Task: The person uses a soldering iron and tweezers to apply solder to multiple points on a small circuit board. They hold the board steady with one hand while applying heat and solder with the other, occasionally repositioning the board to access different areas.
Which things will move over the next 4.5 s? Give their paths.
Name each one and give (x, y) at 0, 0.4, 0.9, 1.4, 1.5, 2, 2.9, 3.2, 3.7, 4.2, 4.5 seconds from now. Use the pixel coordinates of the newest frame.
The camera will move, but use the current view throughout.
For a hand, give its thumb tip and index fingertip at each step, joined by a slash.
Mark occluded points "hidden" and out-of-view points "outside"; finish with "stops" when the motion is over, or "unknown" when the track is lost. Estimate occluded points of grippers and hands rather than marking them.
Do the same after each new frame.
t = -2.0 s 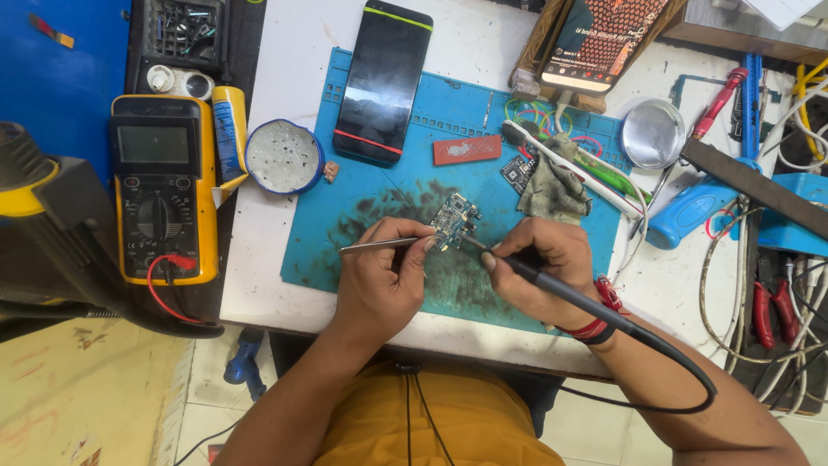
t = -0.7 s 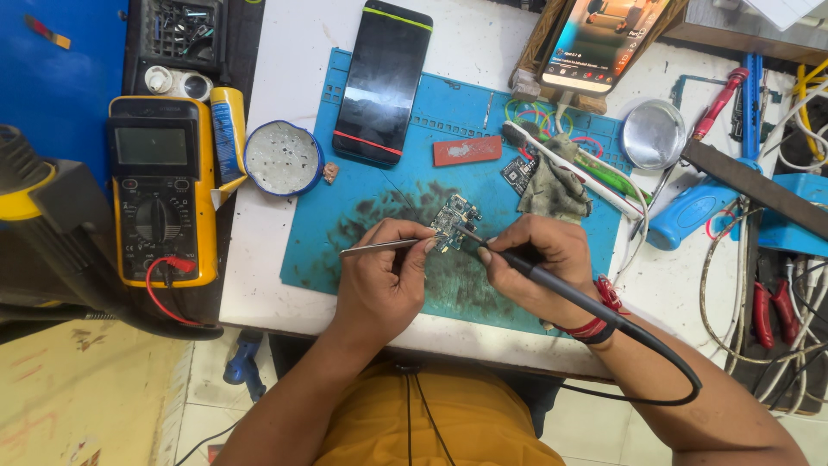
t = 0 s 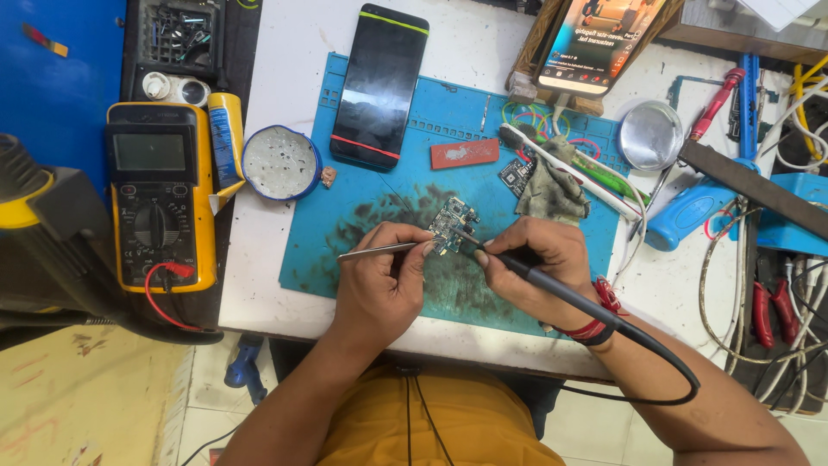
black soldering iron: (543, 281) (544, 282) (512, 275) (515, 271) (531, 254) (572, 262) (557, 273) stops
metal tweezers: (383, 250) (382, 251) (370, 249) (363, 224) (371, 180) (430, 155) (443, 155) stops
small green circuit board: (452, 225) (451, 226) (444, 224) (445, 234) (444, 235) (446, 239) (451, 244) stops
left hand: (427, 243)/(424, 239) (426, 242)/(423, 239) (414, 238)/(409, 230) (418, 227)/(415, 223) (417, 200)/(414, 195) (446, 205)/(446, 202) (453, 210)/(452, 206) stops
right hand: (484, 260)/(497, 254) (484, 259)/(497, 254) (470, 252)/(474, 231) (472, 244)/(486, 208) (492, 233)/(512, 196) (510, 255)/(518, 252) (494, 262)/(507, 258) stops

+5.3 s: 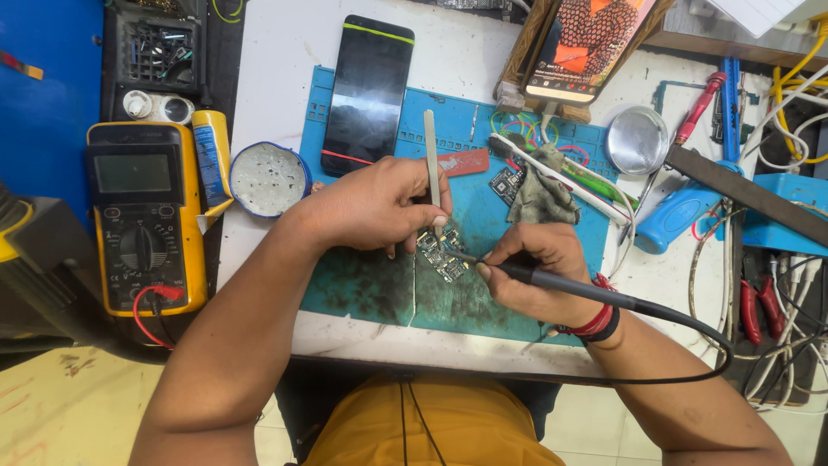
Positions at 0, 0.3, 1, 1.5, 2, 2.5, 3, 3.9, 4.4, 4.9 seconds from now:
black soldering iron: (547, 280) (550, 277) (549, 275) (552, 277) (499, 274) (507, 255) (506, 253) (565, 259) (558, 269) (550, 275)
metal tweezers: (433, 164) (433, 164) (433, 163) (433, 163) (431, 164) (424, 155) (420, 150) (412, 138) (418, 149) (419, 148)
small green circuit board: (444, 254) (443, 253) (443, 254) (443, 254) (441, 249) (444, 229) (443, 225) (437, 226) stops
left hand: (444, 220)/(442, 214) (445, 219)/(441, 214) (445, 219)/(441, 214) (444, 219)/(441, 214) (443, 219)/(441, 213) (443, 206)/(441, 202) (442, 201)/(440, 197) (442, 191)/(441, 187) (443, 201)/(443, 196) (444, 202)/(444, 197)
right hand: (487, 270)/(499, 267) (487, 264)/(500, 261) (488, 263)/(501, 260) (493, 264)/(505, 261) (442, 285)/(479, 221) (470, 241)/(488, 202) (477, 232)/(489, 202) (518, 228)/(511, 196) (499, 255)/(513, 250) (493, 258)/(509, 255)

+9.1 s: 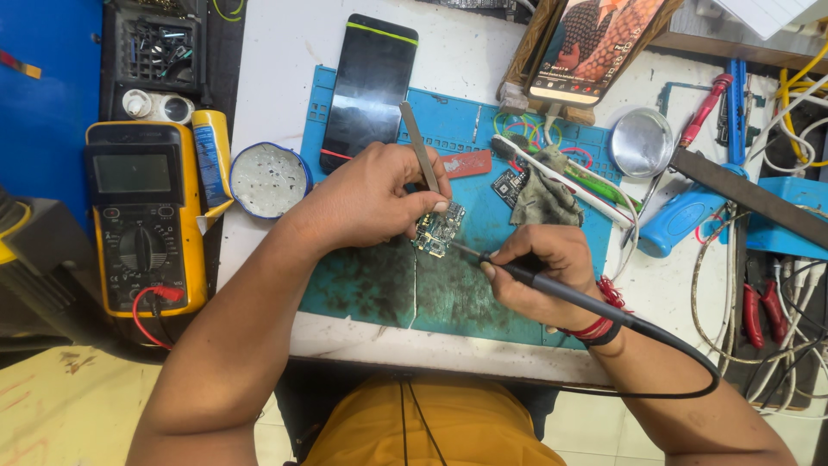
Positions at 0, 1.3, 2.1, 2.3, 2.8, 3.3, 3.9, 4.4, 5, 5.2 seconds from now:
black soldering iron: (545, 283) (545, 282) (543, 284) (543, 284) (542, 284) (540, 285) (545, 287) (581, 296) (553, 280) (530, 278)
metal tweezers: (419, 150) (419, 150) (419, 149) (419, 149) (419, 150) (419, 149) (419, 150) (420, 143) (424, 179) (425, 194)
left hand: (443, 203)/(444, 197) (443, 202)/(443, 197) (444, 202)/(443, 198) (444, 202)/(441, 197) (444, 202)/(443, 198) (444, 203)/(444, 197) (444, 203)/(444, 197) (442, 198)/(441, 191) (425, 199)/(422, 191) (426, 214)/(428, 194)
right hand: (490, 267)/(503, 264) (491, 268)/(502, 263) (488, 268)/(499, 264) (488, 269)/(498, 263) (487, 269)/(497, 263) (487, 271)/(496, 265) (491, 271)/(503, 266) (517, 274)/(529, 275) (488, 227)/(491, 215) (474, 231)/(476, 215)

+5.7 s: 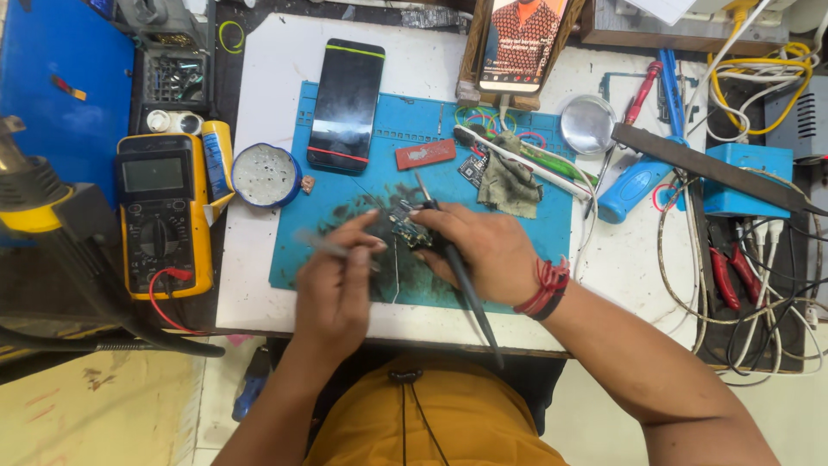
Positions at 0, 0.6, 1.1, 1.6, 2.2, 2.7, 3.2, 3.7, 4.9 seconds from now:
black soldering iron: (457, 265) (510, 256) (559, 224) (468, 258) (492, 255) (455, 250) (455, 254) (455, 253) (526, 274)
metal tweezers: (336, 250) (326, 292) (360, 254) (362, 254) (360, 255) (351, 257) (352, 253) (345, 249) (372, 268)
left hand: (360, 248)/(372, 225) (357, 273)/(354, 248) (399, 244)/(396, 228) (398, 244)/(396, 232) (397, 245)/(395, 230) (391, 244)/(387, 228) (393, 243)/(388, 226) (388, 240)/(383, 223) (409, 251)/(407, 241)
right hand: (421, 258)/(417, 215) (477, 231)/(468, 213) (495, 208)/(499, 209) (429, 257)/(434, 216) (455, 244)/(464, 200) (417, 253)/(430, 202) (420, 252)/(426, 203) (423, 250)/(428, 205) (475, 262)/(483, 253)

